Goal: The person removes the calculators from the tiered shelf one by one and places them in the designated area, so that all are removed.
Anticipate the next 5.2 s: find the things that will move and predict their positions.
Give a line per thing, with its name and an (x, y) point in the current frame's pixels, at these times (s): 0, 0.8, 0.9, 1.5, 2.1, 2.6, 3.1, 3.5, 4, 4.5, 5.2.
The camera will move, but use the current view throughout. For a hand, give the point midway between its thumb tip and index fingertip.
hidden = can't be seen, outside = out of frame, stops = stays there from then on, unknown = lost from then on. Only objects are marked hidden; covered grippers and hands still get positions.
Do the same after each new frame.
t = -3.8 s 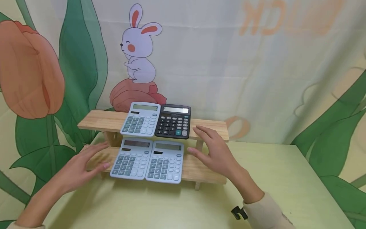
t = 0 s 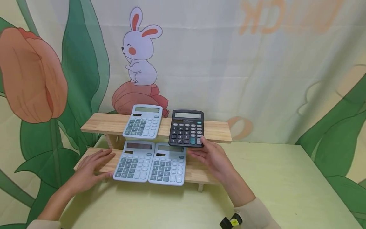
black calculator: (187, 128) (194, 132) (199, 133) (243, 134) (257, 144) (254, 152) (252, 156) stops
right hand: (196, 136) (203, 141) (208, 141) (249, 145) (260, 152) (259, 157) (256, 160) (256, 161) (256, 161) (257, 160) (260, 161)

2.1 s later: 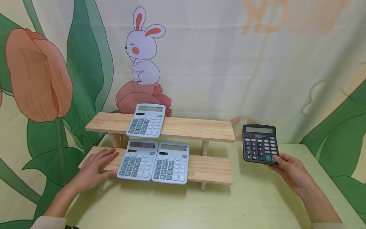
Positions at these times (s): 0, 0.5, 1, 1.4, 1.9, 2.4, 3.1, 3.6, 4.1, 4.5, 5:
black calculator: (260, 144) (257, 151) (255, 156) (255, 156) (255, 155) (255, 156) (256, 157) (257, 157) (260, 156) stops
right hand: (263, 151) (262, 157) (260, 160) (259, 161) (260, 161) (261, 160) (264, 160) (266, 158) (237, 142) (183, 143) (160, 140)

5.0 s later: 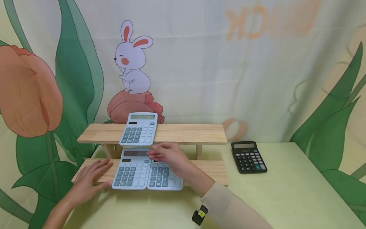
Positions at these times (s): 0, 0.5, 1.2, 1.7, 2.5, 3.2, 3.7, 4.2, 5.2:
light blue calculator: (139, 129) (140, 129) (143, 134) (143, 136) (149, 133) (202, 125) (232, 129) (269, 136) (281, 156)
right hand: (154, 146) (149, 142) (153, 148) (155, 148) (163, 141) (212, 132) (239, 137) (275, 143) (289, 156)

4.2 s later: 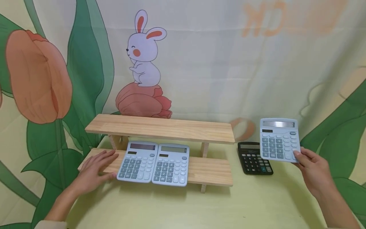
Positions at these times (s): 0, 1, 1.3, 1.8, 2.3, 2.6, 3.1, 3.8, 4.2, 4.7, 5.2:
light blue calculator: (280, 139) (290, 160) stops
right hand: (284, 146) (297, 162) (295, 162) (297, 161) (296, 162) (297, 161) (283, 154) (213, 168) (199, 177) (187, 181) (181, 178)

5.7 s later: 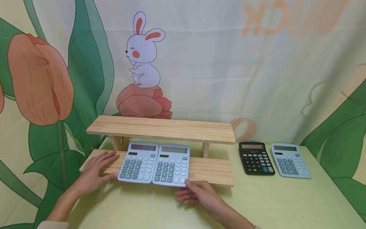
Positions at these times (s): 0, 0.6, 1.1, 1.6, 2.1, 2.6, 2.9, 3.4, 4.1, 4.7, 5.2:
light blue calculator: (172, 165) (173, 167) (178, 173) (178, 174) (193, 175) (243, 169) (262, 173) (269, 185) (269, 189) stops
right hand: (182, 178) (183, 179) (190, 185) (189, 179) (205, 178) (252, 172) (269, 176) (277, 187) (276, 192) (275, 195) (267, 177)

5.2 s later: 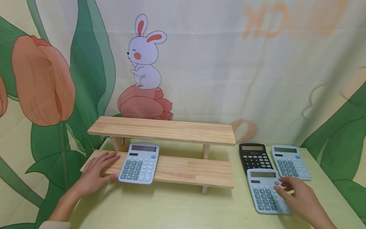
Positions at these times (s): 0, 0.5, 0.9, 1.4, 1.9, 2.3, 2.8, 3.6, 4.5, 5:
light blue calculator: (140, 163) (140, 163) (140, 163) (140, 163) (140, 163) (139, 163) (143, 166) (151, 177) (150, 174) (149, 175)
right hand: (268, 179) (208, 179) (168, 184) (155, 182) (152, 179) (150, 178) (158, 180) (167, 195) (163, 185) (162, 180)

